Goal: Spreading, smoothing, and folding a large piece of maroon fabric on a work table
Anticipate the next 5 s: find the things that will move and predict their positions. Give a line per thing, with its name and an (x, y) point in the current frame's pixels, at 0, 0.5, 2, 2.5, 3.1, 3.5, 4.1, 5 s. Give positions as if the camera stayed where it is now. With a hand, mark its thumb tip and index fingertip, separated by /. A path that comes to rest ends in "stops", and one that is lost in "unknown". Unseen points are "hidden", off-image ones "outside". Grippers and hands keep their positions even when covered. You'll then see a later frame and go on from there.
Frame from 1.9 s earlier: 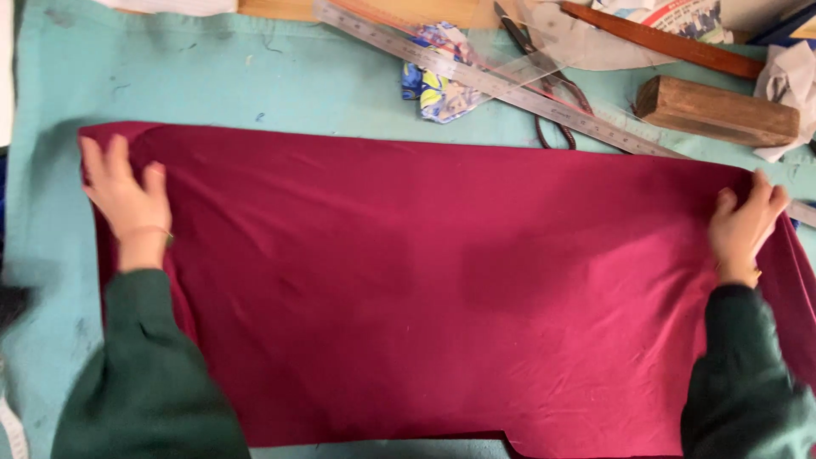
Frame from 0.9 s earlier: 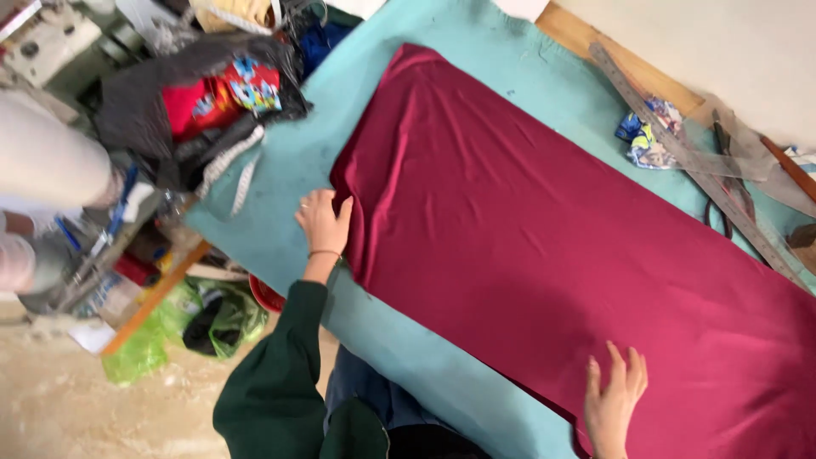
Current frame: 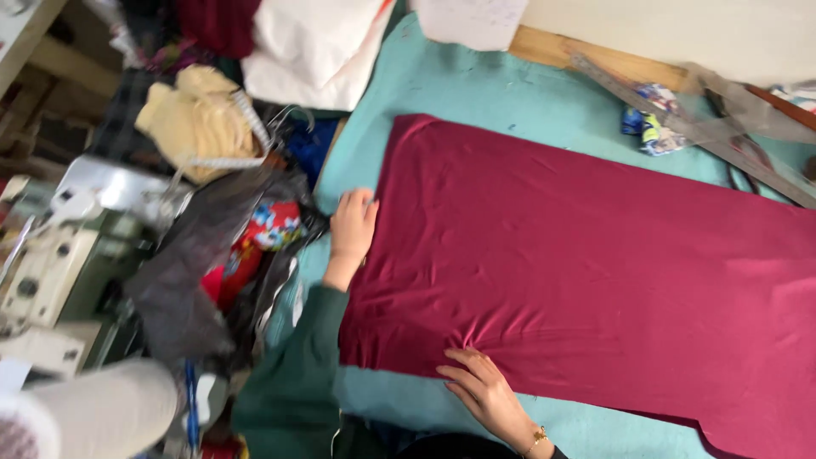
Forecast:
large maroon fabric: (625, 283) (638, 289) (606, 272) (610, 259) (613, 265) (614, 267) (634, 276) (661, 296)
left hand: (374, 204)/(371, 198) (427, 131)/(420, 119) (353, 318)/(345, 324) (362, 318)/(339, 312) (395, 284)/(386, 268) (397, 238)/(375, 225) (392, 171)/(388, 166) (340, 311)/(329, 311)
right hand: (450, 385)/(441, 370) (483, 339)/(479, 325) (373, 382)/(366, 323) (480, 260)/(476, 267) (585, 240)/(570, 229) (560, 241)/(541, 218) (383, 314)/(366, 302) (603, 404)/(597, 386)

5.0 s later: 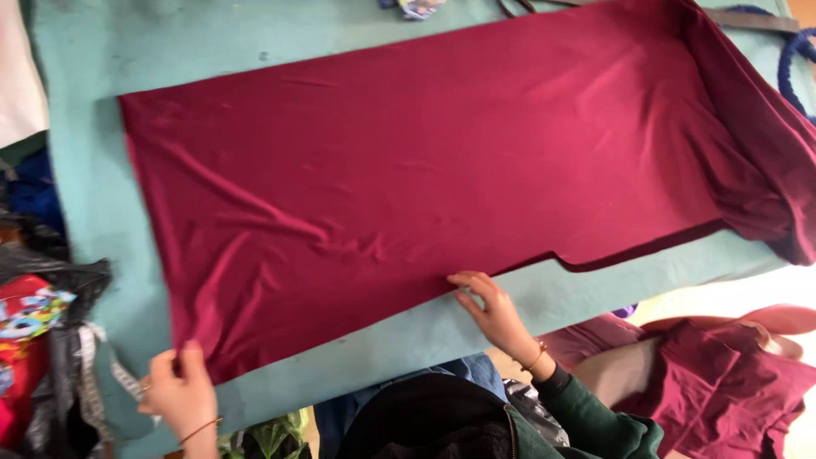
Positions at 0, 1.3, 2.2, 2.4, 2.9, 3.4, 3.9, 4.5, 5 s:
large maroon fabric: (491, 159) (464, 170) (466, 160) (466, 158) (462, 158) (464, 152) (454, 145) (449, 143) (445, 144)
left hand: (191, 347)/(181, 354) (130, 329)/(140, 352) (163, 350)/(173, 368) (168, 352)/(175, 367) (171, 352)/(174, 366) (153, 257)/(142, 262) (132, 121)/(127, 132) (123, 87)/(124, 111) (96, 76)/(104, 102)
right hand: (458, 294)/(449, 280) (532, 245)/(527, 242) (522, 259)/(518, 252) (524, 258)/(519, 252) (524, 256)/(521, 253) (521, 263)/(518, 256) stops

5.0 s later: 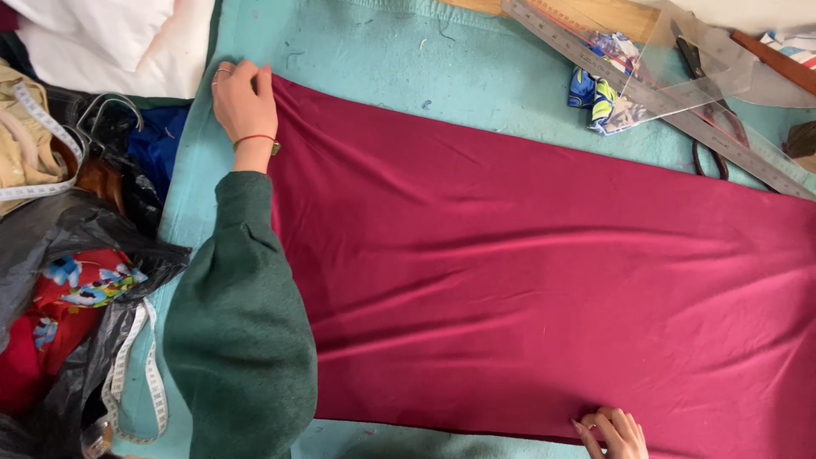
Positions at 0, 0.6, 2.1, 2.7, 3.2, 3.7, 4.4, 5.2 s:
large maroon fabric: (574, 293) (574, 292) (553, 289) (580, 314) (588, 322) (593, 335) (585, 329) (575, 305)
left hand: (264, 63)/(258, 90) (262, 117)/(246, 98) unknown
right hand: (574, 422)/(584, 425) (578, 422)/(585, 421) outside (800, 451)/outside outside outside outside outside

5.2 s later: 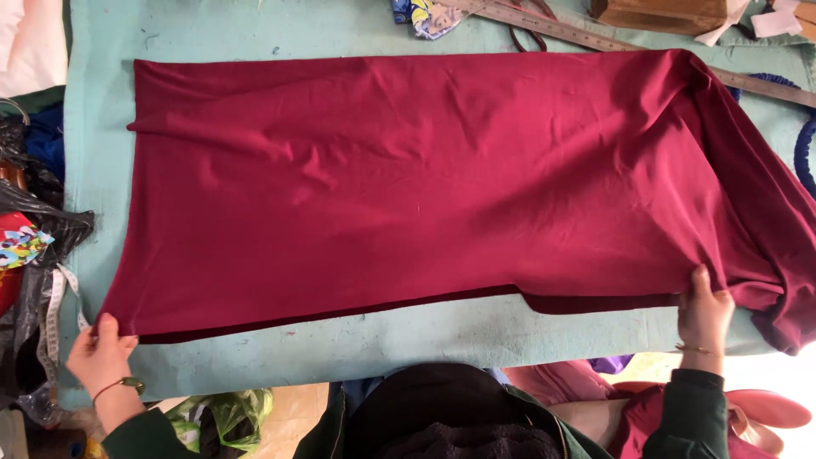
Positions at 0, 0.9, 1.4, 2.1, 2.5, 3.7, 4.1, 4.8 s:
left hand: (106, 310)/(111, 322) (98, 318)/(102, 337) (141, 322)/(139, 331) (79, 324)/(74, 335) (129, 326)/(127, 334) (167, 79)/(153, 81) (161, 78)/(153, 84) (148, 67)/(141, 75)
right hand: (701, 263)/(703, 285) (705, 267)/(710, 288) (659, 273)/(672, 289) (706, 264)/(714, 281) (663, 274)/(673, 290) (306, 69)/(306, 72) (305, 70)/(307, 76) (295, 69)/(297, 77)

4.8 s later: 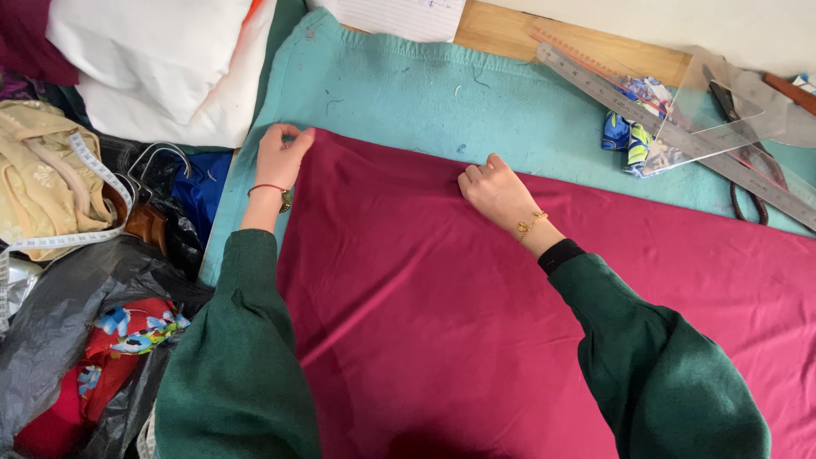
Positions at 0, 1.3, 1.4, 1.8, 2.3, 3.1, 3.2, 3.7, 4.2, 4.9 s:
large maroon fabric: (587, 331) (585, 330) (588, 332) (575, 323) (571, 324) (595, 308) stops
left hand: (316, 137)/(303, 139) (336, 200)/(321, 176) (322, 233)/(301, 213) (280, 337)/(261, 331) (267, 332)/(257, 331) (360, 333)/(322, 300) (332, 335)/(291, 306) (245, 418)/(215, 403) (413, 437)/(389, 401) outside
right hand: (474, 180)/(473, 189) (497, 164)/(492, 146) (508, 171)/(505, 157) (492, 173)/(492, 167) (492, 159)/(497, 167) (404, 229)/(393, 191) (406, 227)/(396, 189) (428, 370)/(419, 331) outside/(605, 432) outside

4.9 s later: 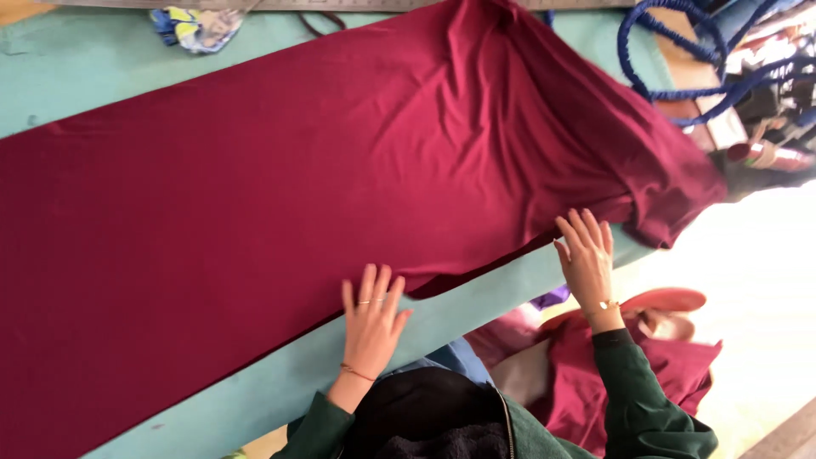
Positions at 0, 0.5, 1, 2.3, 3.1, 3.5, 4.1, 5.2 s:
large maroon fabric: (344, 185) (311, 183) (304, 188) (312, 194) (312, 195) (302, 199) (301, 219) (309, 234)
left hand: (408, 308)/(399, 279) (437, 274)/(442, 262) (437, 270)/(444, 261) (374, 280)/(382, 274) (373, 283)/(379, 282) (382, 286)/(382, 285) (331, 116)/(330, 105) (288, 52)/(281, 50)
right hand: (555, 240)/(557, 216) (572, 201)/(567, 191) (595, 205)/(587, 186) (602, 203)/(580, 177) (602, 206)/(582, 184) (577, 222)/(566, 194) (526, 9)/(522, 10) outside

